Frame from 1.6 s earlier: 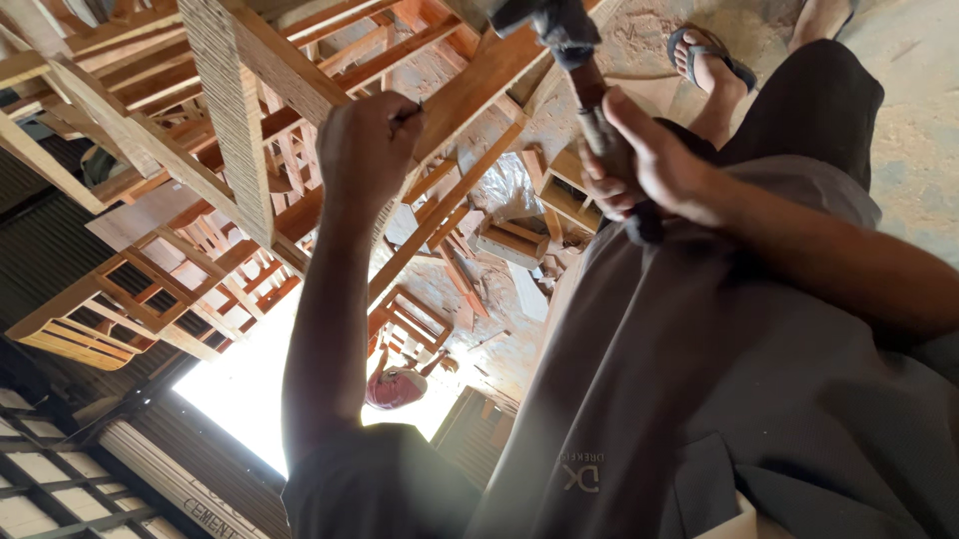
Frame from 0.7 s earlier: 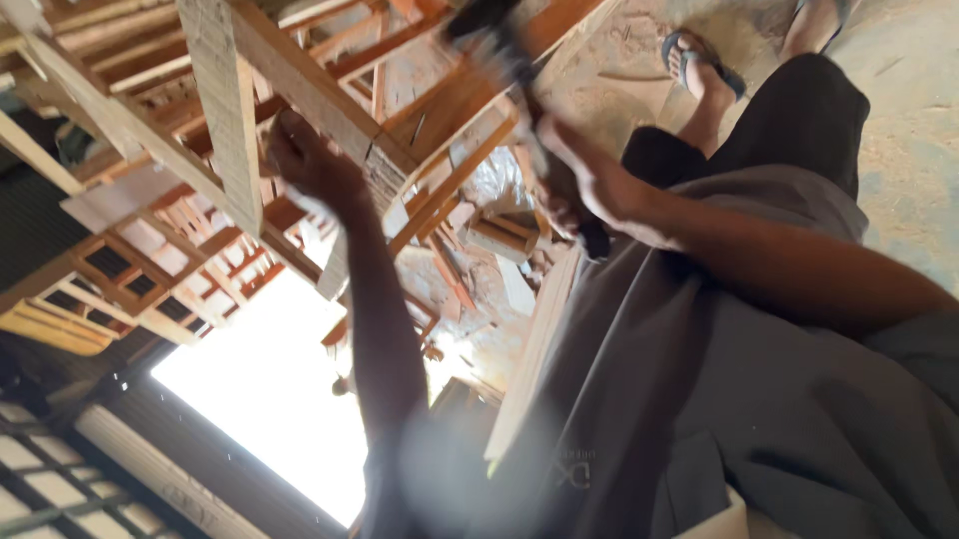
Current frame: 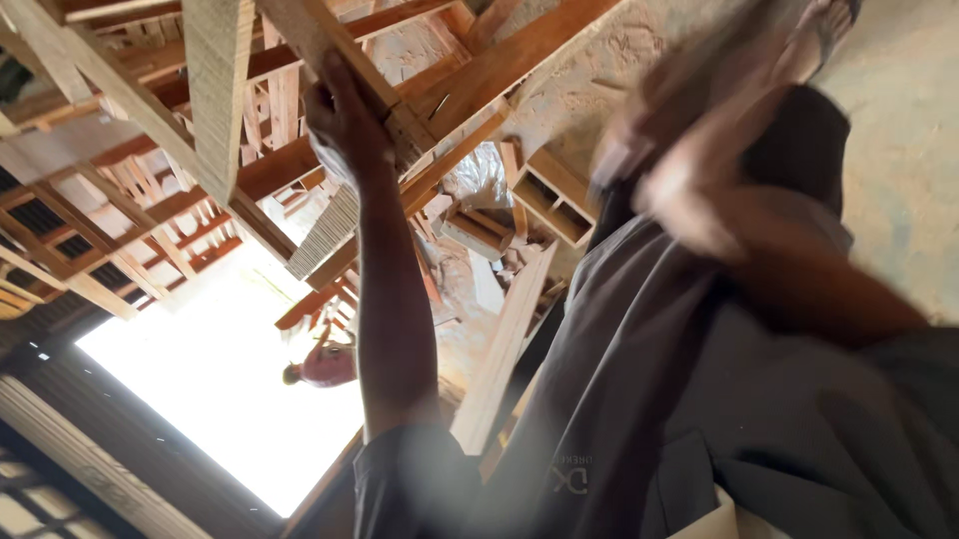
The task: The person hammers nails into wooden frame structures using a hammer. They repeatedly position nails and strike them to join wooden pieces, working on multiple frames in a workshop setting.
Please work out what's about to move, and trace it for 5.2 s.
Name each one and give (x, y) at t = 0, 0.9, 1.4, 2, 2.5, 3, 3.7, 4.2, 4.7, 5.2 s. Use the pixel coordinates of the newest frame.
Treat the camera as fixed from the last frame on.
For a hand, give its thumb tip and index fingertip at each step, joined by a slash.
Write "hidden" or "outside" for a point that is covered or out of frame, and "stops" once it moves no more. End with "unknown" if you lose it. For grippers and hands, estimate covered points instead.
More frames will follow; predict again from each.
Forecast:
claw hammer: (682, 82) (600, 73) (680, 82) (630, 86) (517, 137) (647, 148) (602, 66) outside outside outside
large wooden furniture frame: (300, 97) (300, 97) (300, 97) (300, 97) (300, 97) (300, 97) (300, 157) (274, 33) outside (252, 6)
left hand: (323, 61)/(345, 82) (303, 43)/(336, 65) (301, 40)/(328, 74) (314, 62)/(336, 84) (326, 49)/(336, 74) (266, 314)/(288, 310) (300, 286)/(317, 262) (323, 246)/(354, 241) (307, 229)/(326, 225) (306, 245)/(325, 227)
right hand: (644, 90)/(588, 151) (622, 87)/(588, 159) (619, 87)/(590, 154) (593, 104)/(571, 166) (556, 141)/(557, 198) (652, 154)/(674, 191) (561, 51)/(638, 87) outside outside outside

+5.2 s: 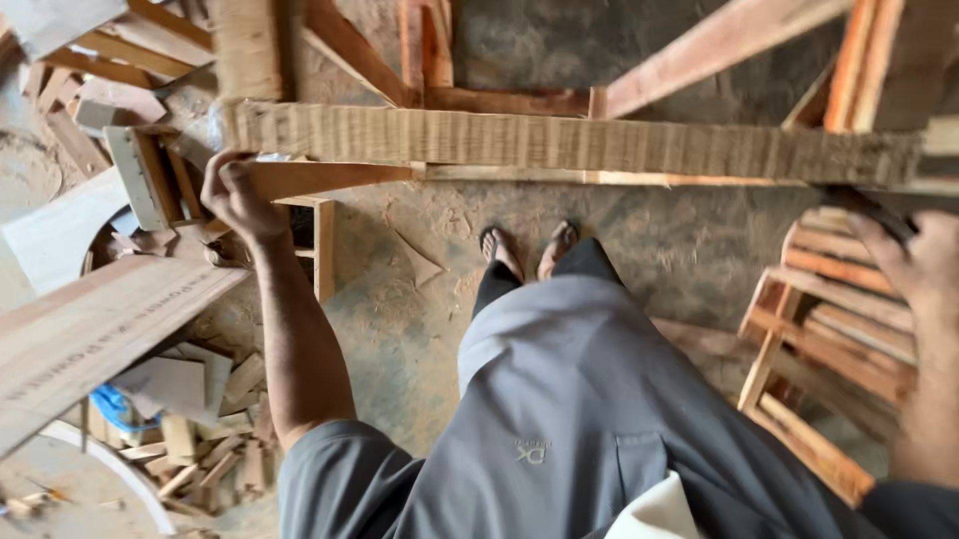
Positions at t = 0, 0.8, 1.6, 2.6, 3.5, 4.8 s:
claw hammer: (877, 214) (914, 194) hidden (842, 219) (670, 335) (504, 363)
large wooden furniture frame: (569, 90) (583, 102) (713, 101) (679, 160) (586, 201) (586, 201)
small bunch of nails: hidden hidden hidden (513, 348) (478, 333) (380, 269)
left hand: (221, 148)/(246, 145) (260, 133)/(281, 163) (532, 293)/(538, 308) (507, 327)/(506, 321) (478, 313)/(487, 315) (396, 282)/(397, 283)
right hand: (842, 219)/(876, 235) (877, 197)/(914, 223) outside (830, 185)/(817, 210) (675, 333)/(647, 354) (500, 371)/(478, 390)

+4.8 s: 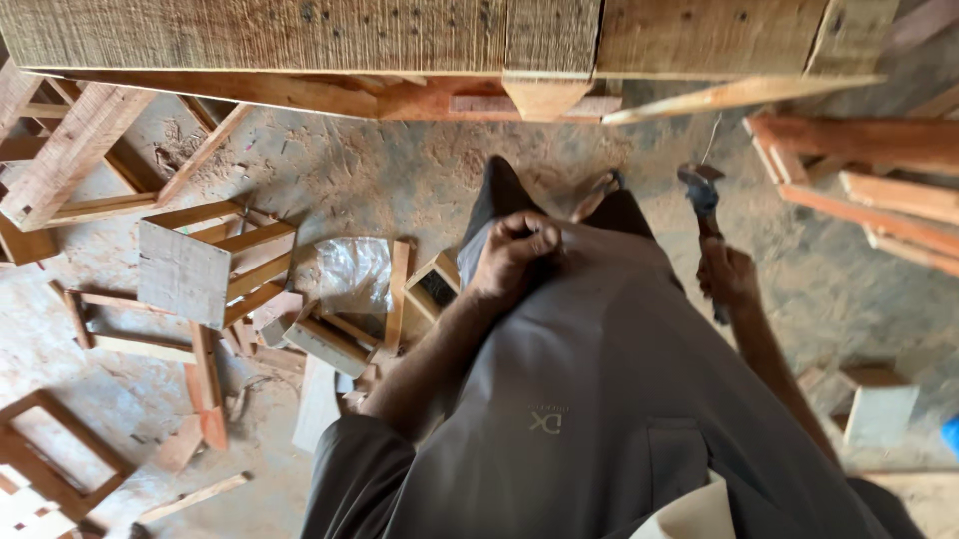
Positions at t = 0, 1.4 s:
claw hammer: (707, 228) (658, 171)
small bunch of nails: (532, 237) (540, 45)
left hand: (554, 235)/(555, 235) (558, 44)/(542, 44)
right hand: (711, 237)/(703, 272) (655, 200)/(627, 239)

